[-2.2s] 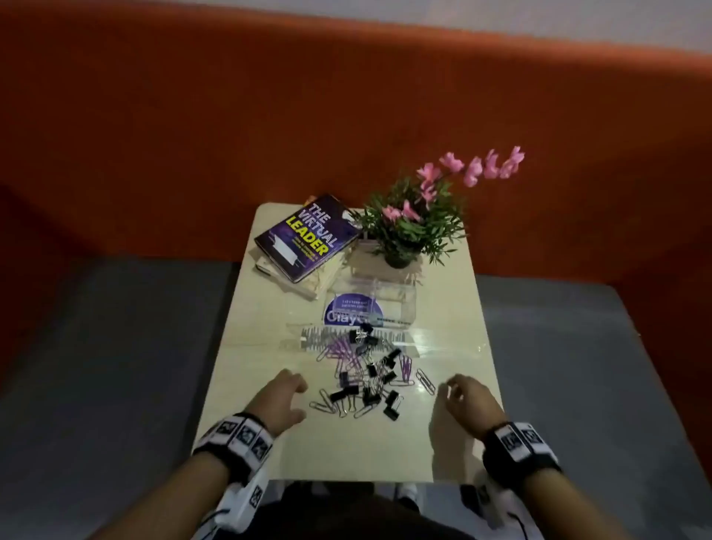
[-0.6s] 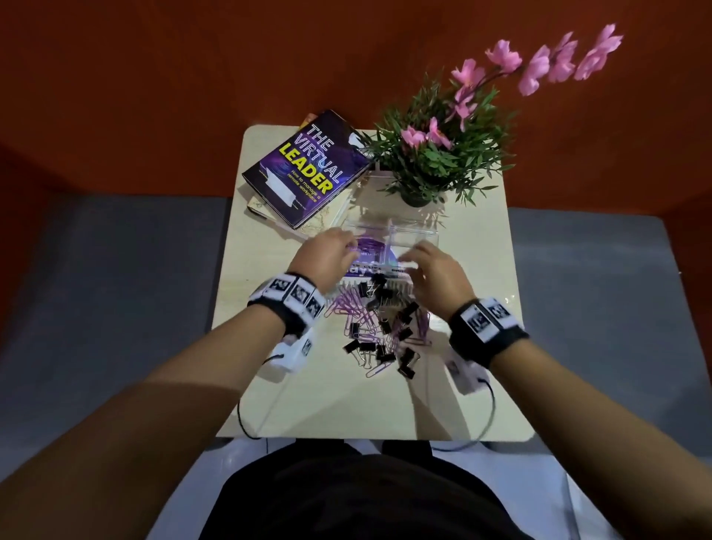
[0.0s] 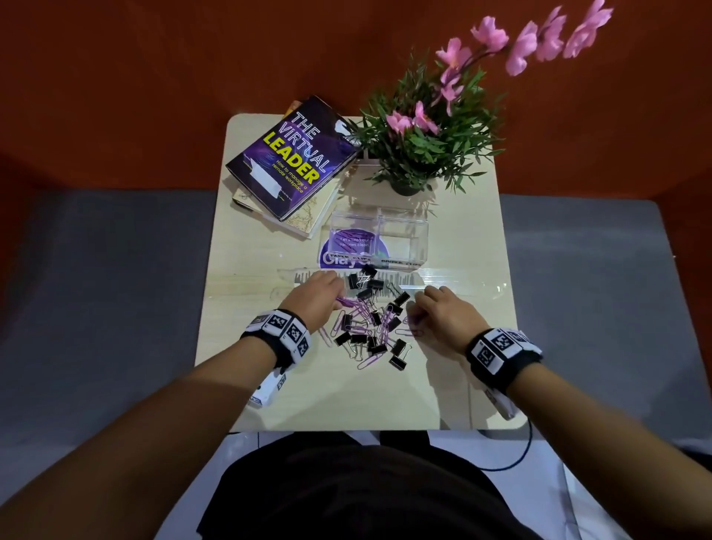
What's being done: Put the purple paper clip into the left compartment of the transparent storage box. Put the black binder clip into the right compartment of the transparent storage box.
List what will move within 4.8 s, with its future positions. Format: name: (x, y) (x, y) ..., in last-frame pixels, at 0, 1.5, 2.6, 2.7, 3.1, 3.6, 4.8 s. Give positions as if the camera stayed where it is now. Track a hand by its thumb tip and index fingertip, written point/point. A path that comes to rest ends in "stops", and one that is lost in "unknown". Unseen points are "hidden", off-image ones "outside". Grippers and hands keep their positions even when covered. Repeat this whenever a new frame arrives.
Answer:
left hand: (339, 303)/(339, 296) (328, 336)/(323, 341) (346, 226)/(348, 213) (346, 228)/(350, 212) (374, 317)/(354, 308) (346, 301)/(338, 298) (306, 287)/(317, 288)
right hand: (424, 331)/(423, 317) (425, 326)/(421, 322) (372, 234)/(364, 219) (384, 237)/(367, 218) (384, 329)/(387, 322) (426, 304)/(418, 296) (409, 316)/(401, 315)

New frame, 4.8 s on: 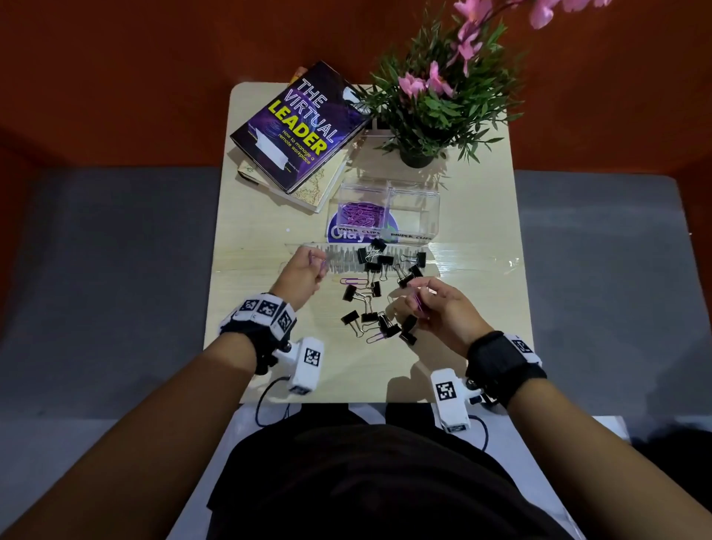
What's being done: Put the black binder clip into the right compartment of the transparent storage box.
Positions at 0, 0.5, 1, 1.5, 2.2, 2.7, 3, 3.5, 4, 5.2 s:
black binder clip: (349, 317) (349, 317) (349, 317) (349, 317) (349, 317) (349, 317) (354, 312) (361, 303) (412, 207) hidden
bunch of black binder clips: hidden hidden hidden hidden (405, 313) (402, 314) (397, 309) (405, 306) (448, 205) (417, 222)
left hand: (315, 261)/(326, 261) (337, 255)/(343, 267) (349, 274)/(348, 270) (345, 286)/(349, 274) (328, 209)/(326, 195) (378, 290)/(382, 255) (373, 339)/(382, 300) (370, 307)/(367, 300) (427, 216)/(421, 206) (347, 261)/(354, 269)
right hand: (420, 289)/(411, 289) (385, 332)/(378, 321) (396, 323)/(388, 316) (399, 338)/(398, 344) (382, 215)/(367, 202) (395, 340)/(397, 300) (387, 319)/(388, 304) (398, 316)/(402, 309) (446, 212)/(436, 207) (453, 327)/(437, 326)

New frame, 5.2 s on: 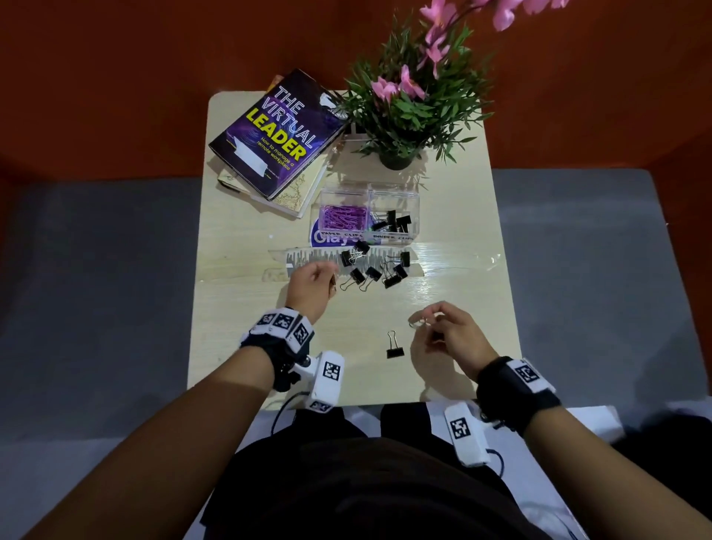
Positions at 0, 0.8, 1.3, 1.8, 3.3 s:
black binder clip: (357, 276) (354, 276) (393, 194) hidden hidden
black binder clip: (362, 246) (362, 246) (362, 246) (362, 246) (391, 199)
bunch of black binder clips: (395, 276) (395, 276) (395, 276) (393, 281) (425, 230)
left hand: (331, 265)/(338, 272) (363, 277)/(349, 272) (396, 200)/(393, 187) (372, 287)/(361, 254) (399, 204)/(396, 198)
right hand: (438, 325)/(422, 325) (394, 285)/(413, 277) (414, 243)/(402, 231) (392, 289)/(388, 269) (422, 239)/(425, 230)

